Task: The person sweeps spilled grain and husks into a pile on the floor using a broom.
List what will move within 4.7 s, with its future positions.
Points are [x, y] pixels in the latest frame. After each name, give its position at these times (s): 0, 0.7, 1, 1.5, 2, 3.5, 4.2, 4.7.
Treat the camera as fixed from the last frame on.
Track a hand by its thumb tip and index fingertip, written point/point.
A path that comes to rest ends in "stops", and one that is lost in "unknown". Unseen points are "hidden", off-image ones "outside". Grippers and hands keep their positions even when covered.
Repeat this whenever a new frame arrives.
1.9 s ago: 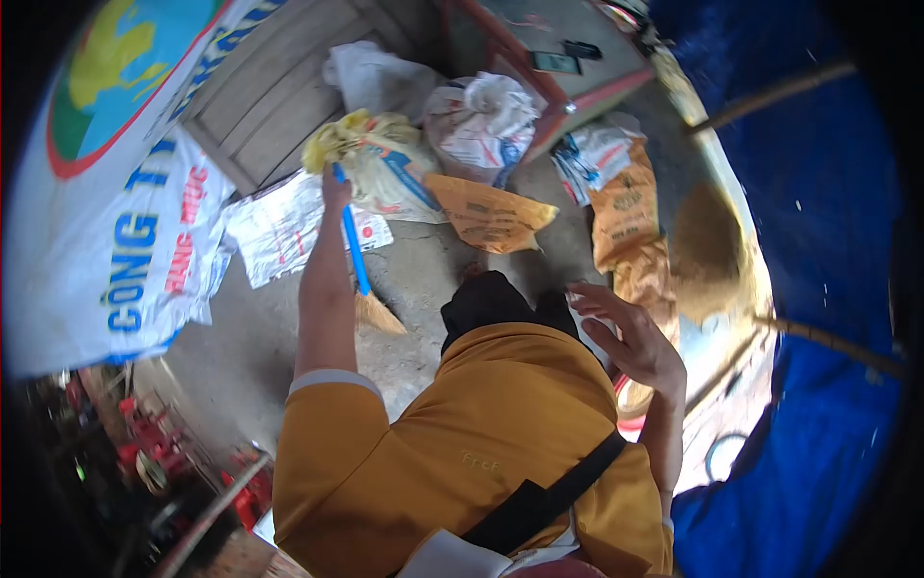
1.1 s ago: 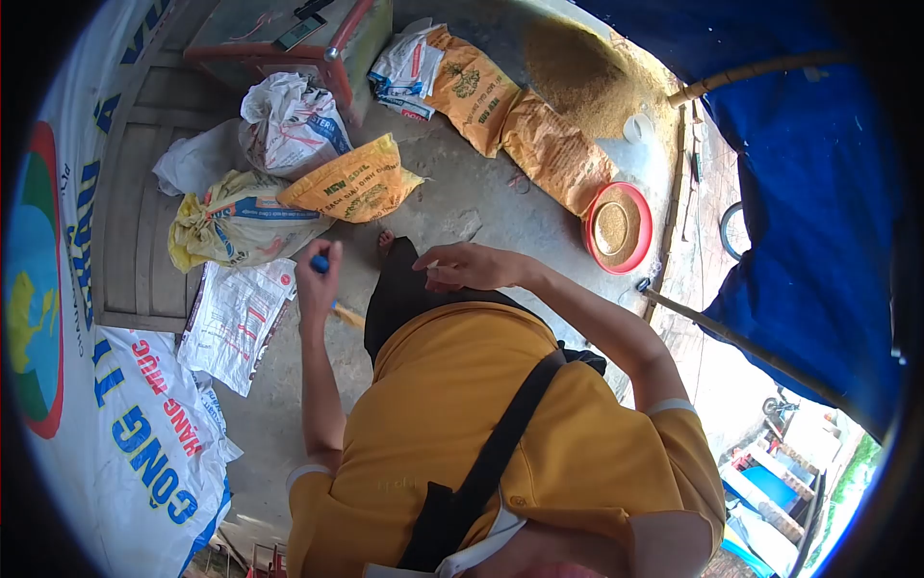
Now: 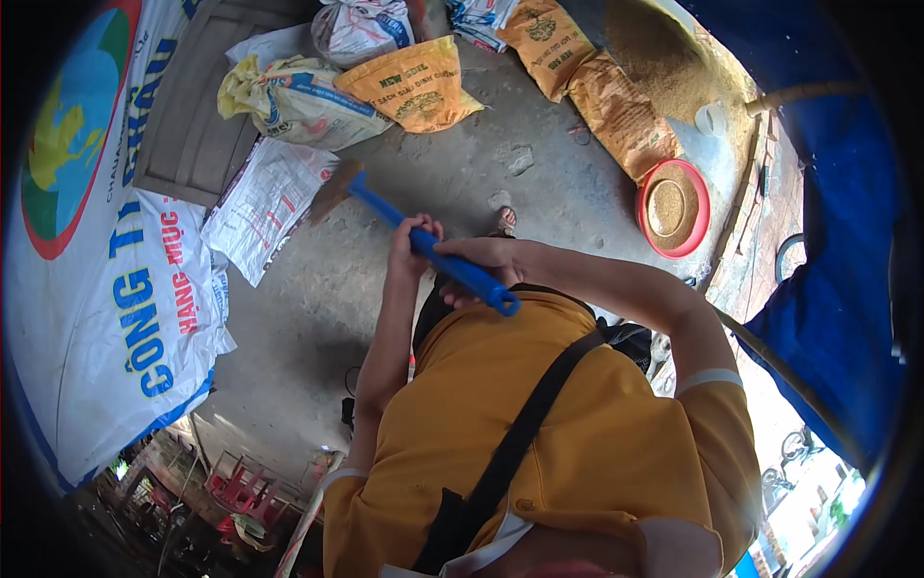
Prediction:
straw broom with blue handle: [393, 217] [425, 231] [453, 227] [332, 257] [534, 205] [513, 246] [641, 214] [485, 215]
left hand: [407, 209]/[424, 216] [356, 283]/[362, 278] [353, 271]/[358, 267] [366, 319]/[366, 314] [362, 303]/[363, 298] [428, 259]/[428, 255] [427, 252]/[427, 249] [450, 231]/[450, 227]
right hand: [440, 252]/[442, 266] [487, 224]/[486, 234] [474, 255]/[478, 262] [366, 254]/[373, 259] [523, 245]/[524, 251] [560, 262]/[564, 268] [630, 261]/[631, 266] [512, 209]/[519, 214]

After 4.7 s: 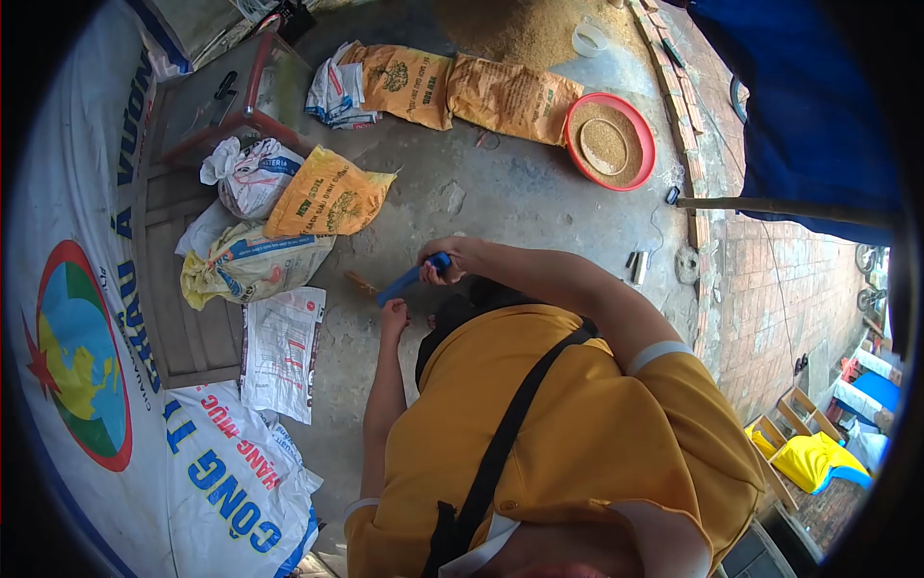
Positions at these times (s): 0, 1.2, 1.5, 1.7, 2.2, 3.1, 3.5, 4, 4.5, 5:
straw broom with blue handle: [397, 286] [454, 153] [489, 136] [529, 190] [559, 214] [627, 240] [552, 135] [538, 224] [583, 152] [577, 157]
left hand: [404, 305]/[403, 302] [372, 264]/[373, 260] [346, 256]/[348, 254] [350, 230]/[353, 228] [390, 220]/[393, 218] [418, 221]/[419, 217] [406, 235]/[406, 233] [419, 225]/[419, 222] [404, 247]/[404, 245] [416, 218]/[415, 215]
right hand: [416, 267]/[423, 267] [481, 178]/[485, 185] [535, 226]/[540, 231] [590, 303]/[589, 304] [539, 202]/[543, 207] [613, 229]/[615, 235] [584, 181]/[578, 187] [592, 239]/[589, 253] [587, 215]/[587, 221] [599, 165]/[597, 172]

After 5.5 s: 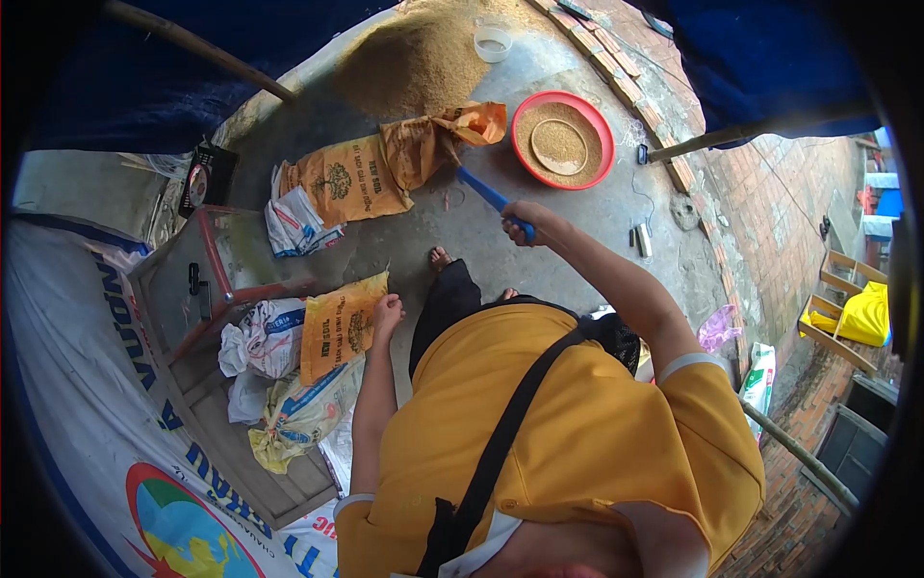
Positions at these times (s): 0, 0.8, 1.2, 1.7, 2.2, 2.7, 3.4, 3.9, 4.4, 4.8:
straw broom with blue handle: [479, 186] [388, 159] [381, 174] [504, 162] [468, 129] [549, 121] [494, 46] [511, 91] [525, 74] [516, 54]
orange sack with small print: [437, 140] [411, 119] [409, 121] [426, 114] [426, 110] [456, 99] [437, 120] [446, 135] [450, 146] [450, 146]
left hand: [398, 301]/[398, 297] [398, 205]/[401, 202] [373, 219]/[375, 214] [400, 191]/[402, 188] [428, 175]/[429, 173] [461, 150]/[460, 149] [440, 166]/[440, 164] [443, 169]/[443, 167] [457, 163]/[457, 160] [446, 176]/[446, 172]
right hand: [503, 214]/[508, 216] [436, 211]/[445, 215] [444, 204]/[454, 210] [550, 169]/[551, 177] [496, 178]/[500, 181] [620, 135]/[611, 146] [535, 88]/[537, 96] [501, 96]/[504, 99] [509, 86]/[510, 91] [563, 84]/[567, 88]

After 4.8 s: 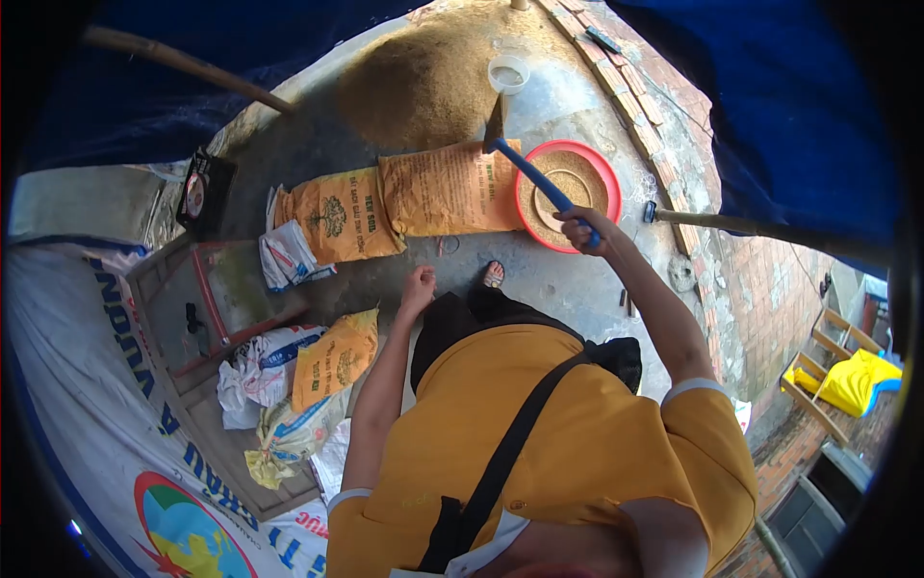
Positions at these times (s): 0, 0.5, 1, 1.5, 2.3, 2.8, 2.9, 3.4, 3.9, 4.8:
straw broom with blue handle: [520, 163] [418, 268] [404, 339] [391, 412] [406, 451] [403, 492] [404, 490] [455, 445] [436, 518] [445, 506]
left hand: [431, 278]/[432, 272] [412, 313]/[410, 311] [406, 369]/[404, 365] [400, 403]/[398, 399] [432, 418]/[448, 414] [399, 480]/[400, 479] [398, 489]/[400, 488] [482, 438]/[478, 436] [457, 514]/[459, 516] [461, 525]/[464, 520]
right hand: [567, 212]/[571, 217] [546, 289]/[538, 301] [441, 311]/[447, 321] [447, 422]/[451, 426] [449, 468]/[455, 470] [421, 487]/[432, 487] [444, 455]/[447, 459] [527, 406]/[522, 410] [524, 419]/[518, 425] [508, 429]/[502, 435]

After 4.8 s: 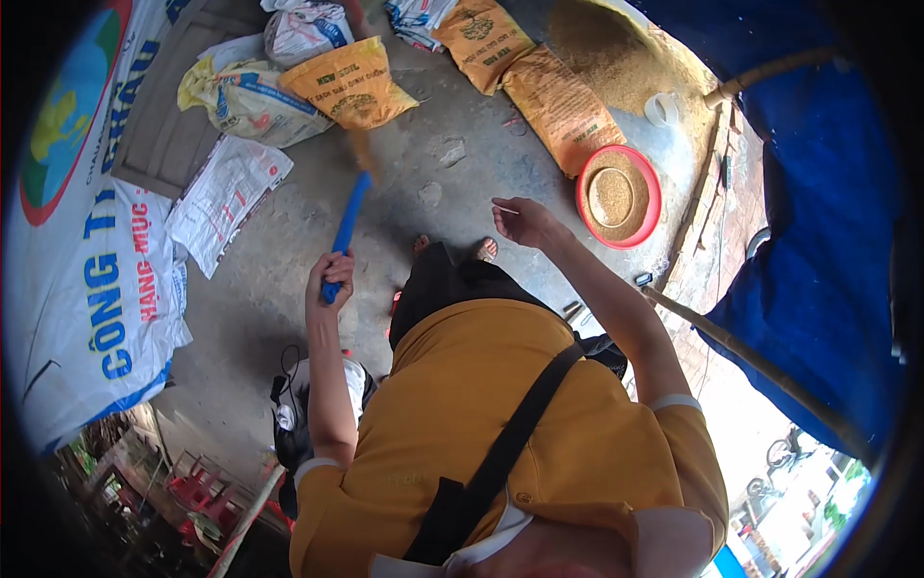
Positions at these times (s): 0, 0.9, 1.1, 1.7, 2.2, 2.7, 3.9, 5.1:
straw broom with blue handle: [354, 207] [524, 161] [483, 168] [612, 174] [573, 261] [596, 161] [663, 296] [748, 258]
left hand: [335, 252]/[344, 251] [497, 208]/[500, 215] [498, 202]/[495, 204] [556, 168]/[556, 193] [523, 162]/[524, 167] unknown
right hand: [507, 202]/[494, 202] [504, 193]/[484, 222] [474, 196]/[477, 206] [570, 182]/[564, 190] [573, 259]/[569, 260] [584, 215]/[575, 217] [663, 299]/[663, 306] [736, 278]/[733, 281]

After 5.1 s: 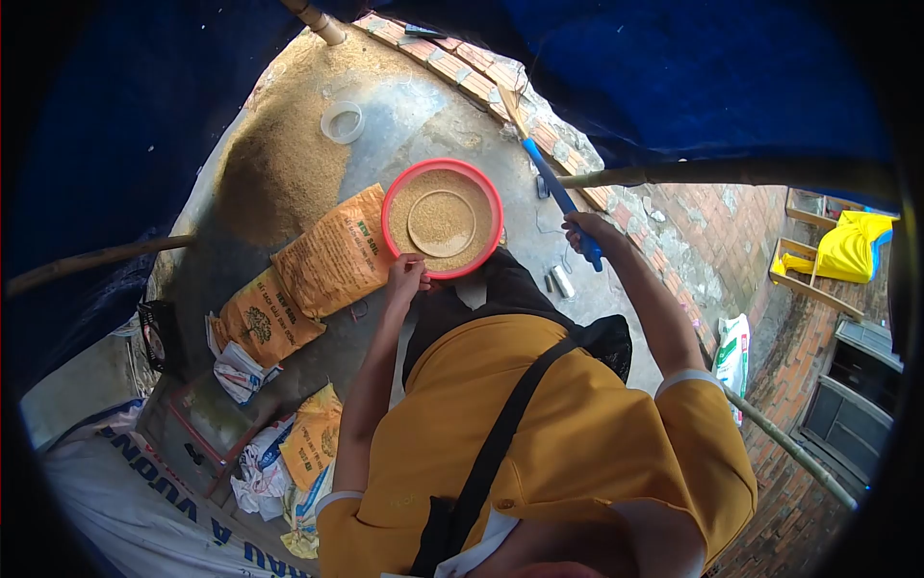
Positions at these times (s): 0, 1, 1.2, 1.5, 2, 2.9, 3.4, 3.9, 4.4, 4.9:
straw broom with blue handle: [544, 171] [510, 131] [504, 122] [467, 113] [463, 94] [523, 114] [510, 127] [553, 147] [502, 103] [524, 140]
left hand: [421, 262]/[423, 260] [536, 150]/[543, 155] [532, 147]/[539, 156] [511, 127]/[519, 136] [493, 126]/[502, 129] [513, 152]/[520, 153] [518, 167]/[522, 169] [520, 165]/[523, 167] [525, 168]/[530, 169] [513, 161]/[517, 160]
right hand: [566, 217]/[568, 226] [535, 157]/[537, 160] [528, 160]/[533, 162] [517, 140]/[519, 149] [502, 129]/[508, 135] [569, 142]/[573, 150] [557, 166]/[560, 171] [581, 169]/[585, 175] [559, 138]/[562, 145] [554, 139]/[555, 147]

